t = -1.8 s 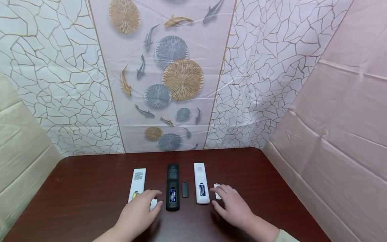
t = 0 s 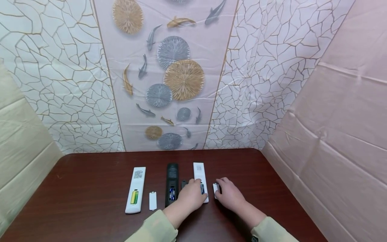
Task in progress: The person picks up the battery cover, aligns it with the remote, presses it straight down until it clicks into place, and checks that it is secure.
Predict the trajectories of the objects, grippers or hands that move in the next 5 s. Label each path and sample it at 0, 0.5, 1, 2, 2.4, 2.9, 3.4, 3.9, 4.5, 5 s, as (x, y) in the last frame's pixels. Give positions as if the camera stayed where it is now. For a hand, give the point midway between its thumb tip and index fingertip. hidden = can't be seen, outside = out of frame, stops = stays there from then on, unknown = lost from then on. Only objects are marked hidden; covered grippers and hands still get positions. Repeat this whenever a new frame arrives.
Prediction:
white battery cover: (215, 190) (215, 190) (216, 188) (216, 189) (217, 190) (218, 191) (220, 190) (219, 188) (216, 182) (208, 186)
left hand: (207, 186) (208, 183) (209, 183) (201, 174) (205, 176) (204, 174) (203, 170) (201, 167) stops
right hand: (220, 185) (220, 185) (219, 186) (218, 188) (219, 189) (219, 188) (221, 184) (221, 180) (217, 175) (211, 178)

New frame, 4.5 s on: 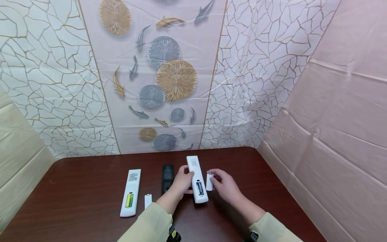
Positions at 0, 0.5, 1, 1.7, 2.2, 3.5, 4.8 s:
white battery cover: (210, 182) (202, 186) (201, 187) (200, 187) (200, 187) (200, 188) (203, 190)
right hand: (212, 175) (206, 178) (204, 180) (203, 178) (203, 177) (204, 175) (208, 177)

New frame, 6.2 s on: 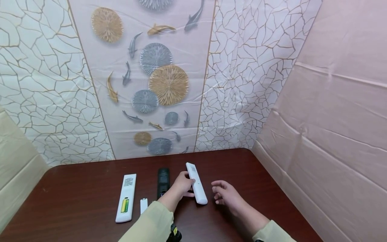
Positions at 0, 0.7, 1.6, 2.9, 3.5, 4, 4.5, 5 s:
white remote with dark batteries: (197, 184) (196, 186) (191, 189) (183, 181) stops
black remote: (163, 188) (163, 188) (163, 188) (163, 188) (163, 188) (159, 195) stops
left hand: (195, 175) (198, 179) (198, 179) (176, 176) (169, 177) stops
right hand: (216, 184) (214, 185) (211, 185) (187, 187) (180, 189) stops

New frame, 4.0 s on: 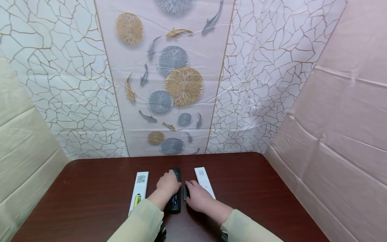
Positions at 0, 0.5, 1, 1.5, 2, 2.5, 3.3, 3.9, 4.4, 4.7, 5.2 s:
black remote: (177, 194) (177, 193) (177, 193) (175, 191) (175, 190) (175, 189) (178, 185) stops
left hand: (180, 177) (180, 176) (181, 175) (176, 174) (177, 176) (177, 173) (177, 167) stops
right hand: (191, 189) (189, 189) (189, 190) (188, 188) (187, 183) (190, 183) (196, 184) (196, 184) (195, 182) (192, 180) (186, 183)

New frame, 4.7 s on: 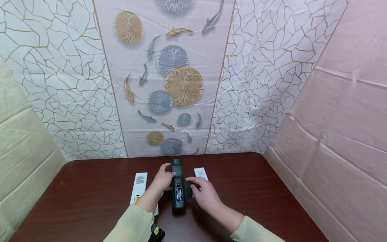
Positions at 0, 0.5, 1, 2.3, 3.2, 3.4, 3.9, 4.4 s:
black battery cover: (189, 191) (182, 194) stops
right hand: (192, 181) (186, 184) (184, 185) (186, 185) (190, 177) stops

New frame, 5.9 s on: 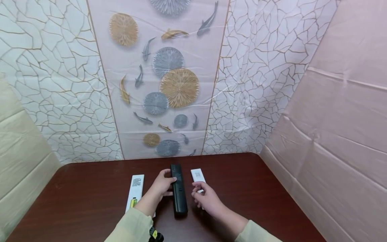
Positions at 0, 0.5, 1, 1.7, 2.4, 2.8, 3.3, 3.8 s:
left hand: (177, 172) (176, 175) (177, 176) (176, 176) (173, 175) (166, 177) (160, 178) (149, 179)
right hand: (195, 188) (199, 191) (200, 191) (199, 192) (195, 192) (187, 192) (181, 193) (170, 198)

